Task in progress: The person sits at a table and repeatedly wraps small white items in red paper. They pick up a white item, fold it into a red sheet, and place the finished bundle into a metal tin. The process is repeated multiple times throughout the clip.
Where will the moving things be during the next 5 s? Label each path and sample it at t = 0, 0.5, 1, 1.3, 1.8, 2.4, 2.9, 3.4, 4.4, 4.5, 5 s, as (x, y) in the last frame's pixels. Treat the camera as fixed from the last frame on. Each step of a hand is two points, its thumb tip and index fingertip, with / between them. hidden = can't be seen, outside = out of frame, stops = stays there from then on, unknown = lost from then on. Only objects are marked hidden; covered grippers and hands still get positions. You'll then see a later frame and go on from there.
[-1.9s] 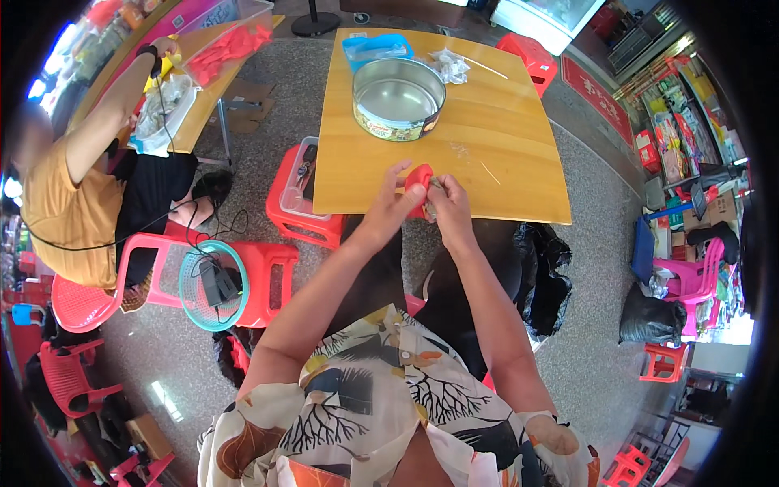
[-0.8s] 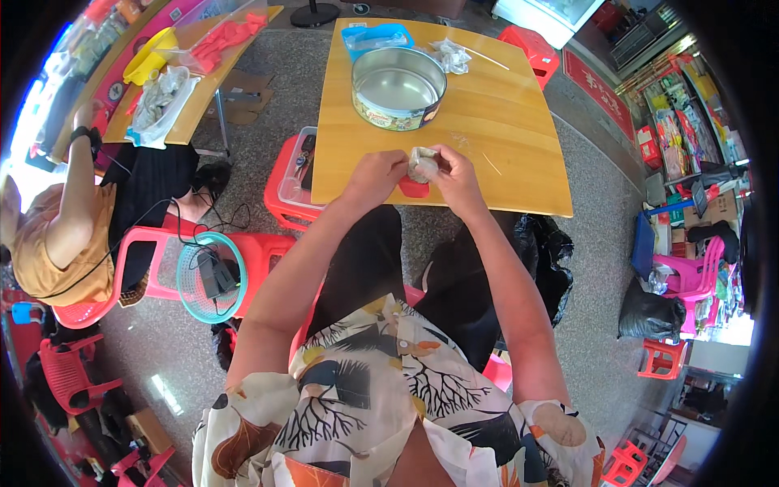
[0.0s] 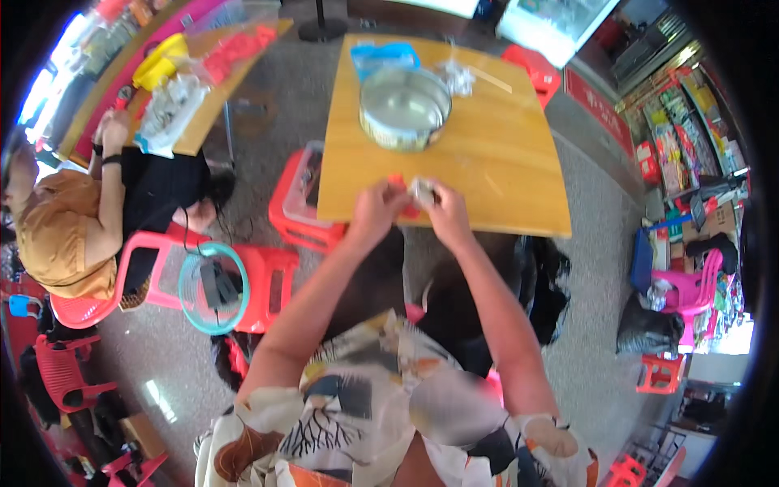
red fabric pouch: (403, 195) (408, 207) (409, 205) (409, 205) (404, 203) (405, 201) (408, 204) (416, 208) (425, 198) stops
small white sachet: (422, 191) (419, 204) (423, 202) (424, 204) (418, 208) (421, 206) (420, 208) (429, 213) stops
left hand: (409, 201)/(403, 203) (406, 205)/(406, 205) (409, 205)/(407, 204) (410, 207)/(408, 205) (404, 202)/(397, 202) (406, 200)/(408, 204) (409, 201)/(413, 204) (415, 204)/(417, 206) (420, 205)/(417, 211) (419, 205)/(414, 209) (415, 205)/(411, 206)
right hand: (416, 193)/(417, 185) (416, 204)/(416, 197) (421, 202)/(421, 197) (420, 204)/(422, 199) (420, 203)/(420, 197) (423, 204)/(421, 197) (423, 210)/(424, 199) (427, 214)/(427, 203) stops

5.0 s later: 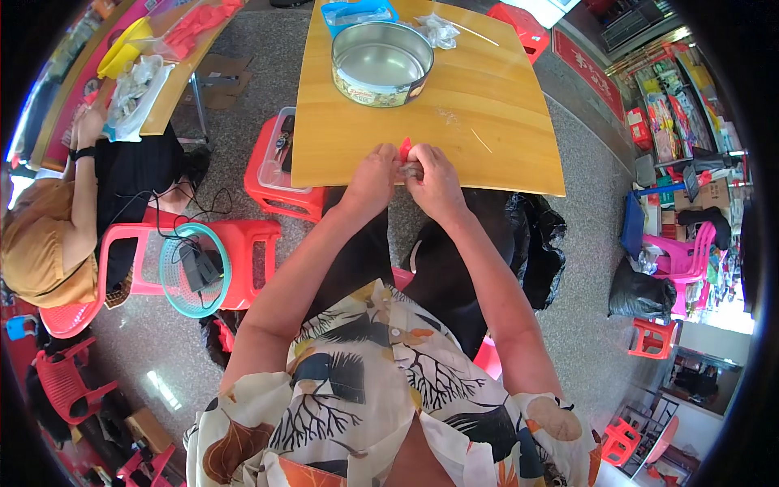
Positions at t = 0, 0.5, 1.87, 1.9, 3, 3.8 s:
red fabric pouch: (404, 153) (400, 159) (396, 155) (396, 155) (402, 169) (402, 170)
left hand: (397, 163)/(393, 163) (392, 157)/(391, 159) (400, 161)/(400, 148) (399, 162)/(399, 150) (395, 172)/(397, 164) (400, 172)/(401, 174)
right hand: (408, 172)/(413, 160) (405, 164)/(411, 153) (412, 173)/(409, 161) (412, 174)/(409, 161) (417, 181)/(410, 171) (421, 185)/(415, 172)

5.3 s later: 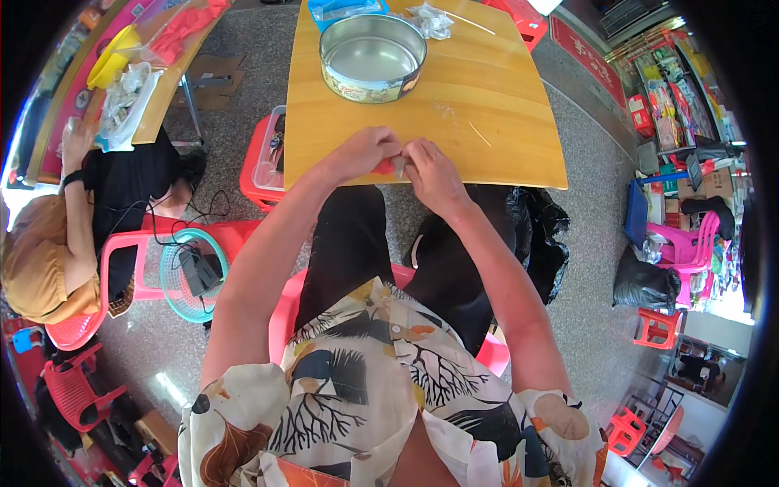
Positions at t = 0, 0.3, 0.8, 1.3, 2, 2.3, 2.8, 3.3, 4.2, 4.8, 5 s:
red fabric pouch: (386, 166) (395, 148) (389, 143) (399, 157) (399, 147) (399, 152) (405, 152) (405, 151) (408, 148) stops
small white sachet: (399, 164) (404, 153) (402, 154) (405, 157) (410, 162) (412, 163) (419, 165) (419, 166) hidden hidden hidden
left hand: (398, 145)/(396, 152) (381, 145)/(379, 151) (389, 152)/(389, 159) (391, 147)/(392, 153) (397, 154)/(396, 160) (391, 145)/(390, 152) (405, 157)/(402, 163) (408, 156)/(406, 161) (405, 152)/(408, 155) (408, 159)/(411, 166) (406, 150)/(406, 159)
right hand: (411, 165)/(409, 155) (409, 153)/(413, 146) (404, 155)/(405, 145) (402, 157)/(402, 150) (406, 163)/(409, 152) (407, 163)/(409, 156) (416, 165)/(419, 156) (414, 167)/(420, 159) (409, 159)/(414, 143) (415, 167)/(419, 148) (412, 157)/(417, 141)

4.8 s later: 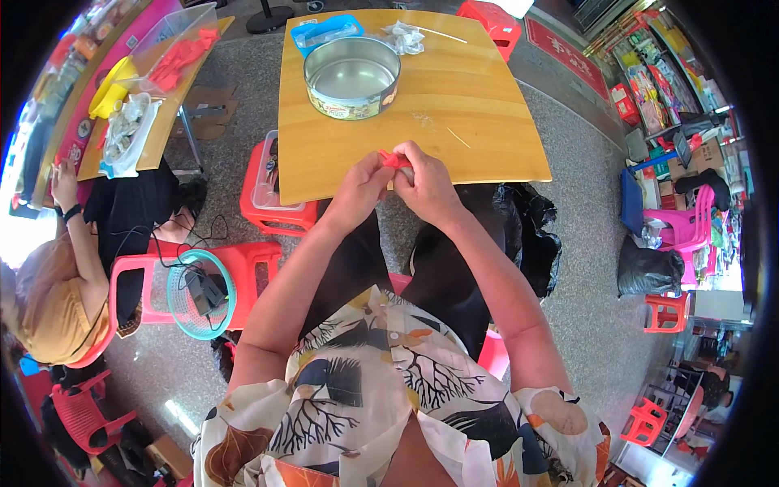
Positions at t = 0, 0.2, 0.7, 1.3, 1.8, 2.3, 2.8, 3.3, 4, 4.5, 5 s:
red fabric pouch: (393, 161) (393, 155) (390, 163) (393, 164) (397, 152) (398, 158) (382, 160) (365, 150) (375, 143) (389, 159) (382, 168)
small white sachet: hidden hidden hidden hidden hidden (404, 175) hidden hidden (381, 155) (387, 162) (392, 169)
left hand: (390, 166)/(394, 172) (387, 158)/(388, 167) (390, 185)/(389, 188) (387, 182)/(387, 186) (391, 180)/(388, 183) (385, 174)/(382, 180) (379, 181)/(378, 174) (368, 168)/(367, 149) (366, 163)/(363, 167) (382, 180)/(383, 177) (380, 168)/(376, 152)
right hand: (397, 172)/(399, 154) (394, 163)/(397, 149) (396, 169)/(388, 157) (395, 171)/(394, 161) (399, 161)/(404, 140) (410, 159)/(405, 148) (390, 161)/(393, 151) (377, 162)/(383, 146) (381, 159)/(383, 139) (384, 160)/(394, 147) (400, 176)/(400, 159)

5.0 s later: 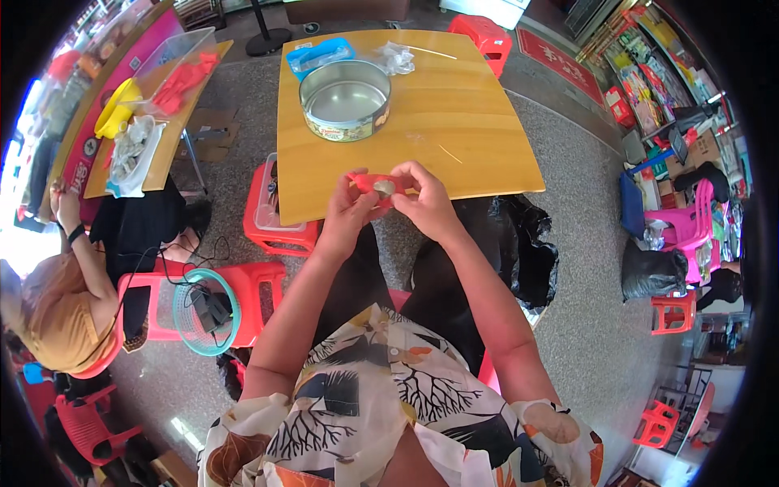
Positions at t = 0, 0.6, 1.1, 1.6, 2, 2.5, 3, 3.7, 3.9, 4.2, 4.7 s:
red fabric pouch: (375, 187) (368, 193) (384, 199) (384, 198) (381, 192) (380, 195) (374, 190) (363, 194) (363, 202) (365, 206) (376, 196)
left hand: (372, 187)/(369, 172) (369, 190)/(359, 173) (375, 205)/(378, 192) (373, 198)/(372, 194) (368, 190)/(372, 187) (375, 201)/(371, 189) (359, 191)/(358, 174) (351, 208)/(339, 174) (355, 213)/(344, 183) (360, 214)/(347, 186) (358, 193)/(359, 186)
right hand: (392, 195)/(391, 178) (390, 199)/(393, 188) (404, 190)/(403, 188) (397, 200)/(401, 192) (392, 186)/(395, 184) (393, 184)/(394, 184) (381, 184)/(381, 175) (365, 190)/(370, 180) (366, 208)/(366, 190) (372, 217)/(372, 202) (380, 203)/(389, 191)

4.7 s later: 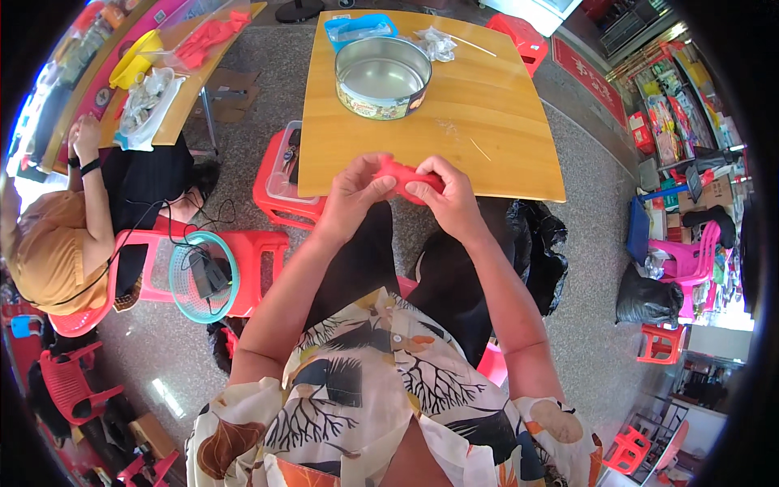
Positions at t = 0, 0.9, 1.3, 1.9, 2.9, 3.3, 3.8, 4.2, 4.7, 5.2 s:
red fabric pouch: (407, 180) (411, 211) (406, 193) (416, 186) (354, 203) (355, 193) (186, 273) (225, 370) hidden hidden
left hand: (390, 174)/(390, 167) (412, 205)/(406, 195) (405, 193)/(401, 176) (397, 178)/(402, 180) (364, 221)/(365, 205) (367, 213)/(366, 181) (189, 269)/(195, 266) (226, 363)/(225, 355) (219, 313)/(226, 312) (191, 48)/(182, 26)
right hand: (410, 188)/(420, 177) (407, 186)/(413, 191) (401, 184)/(403, 186) (422, 189)/(422, 181) (362, 198)/(364, 186) (369, 173)/(371, 174) (436, 166)/(437, 165) (436, 159)/(438, 157) (466, 147)/(468, 148) (492, 142)/(494, 143)

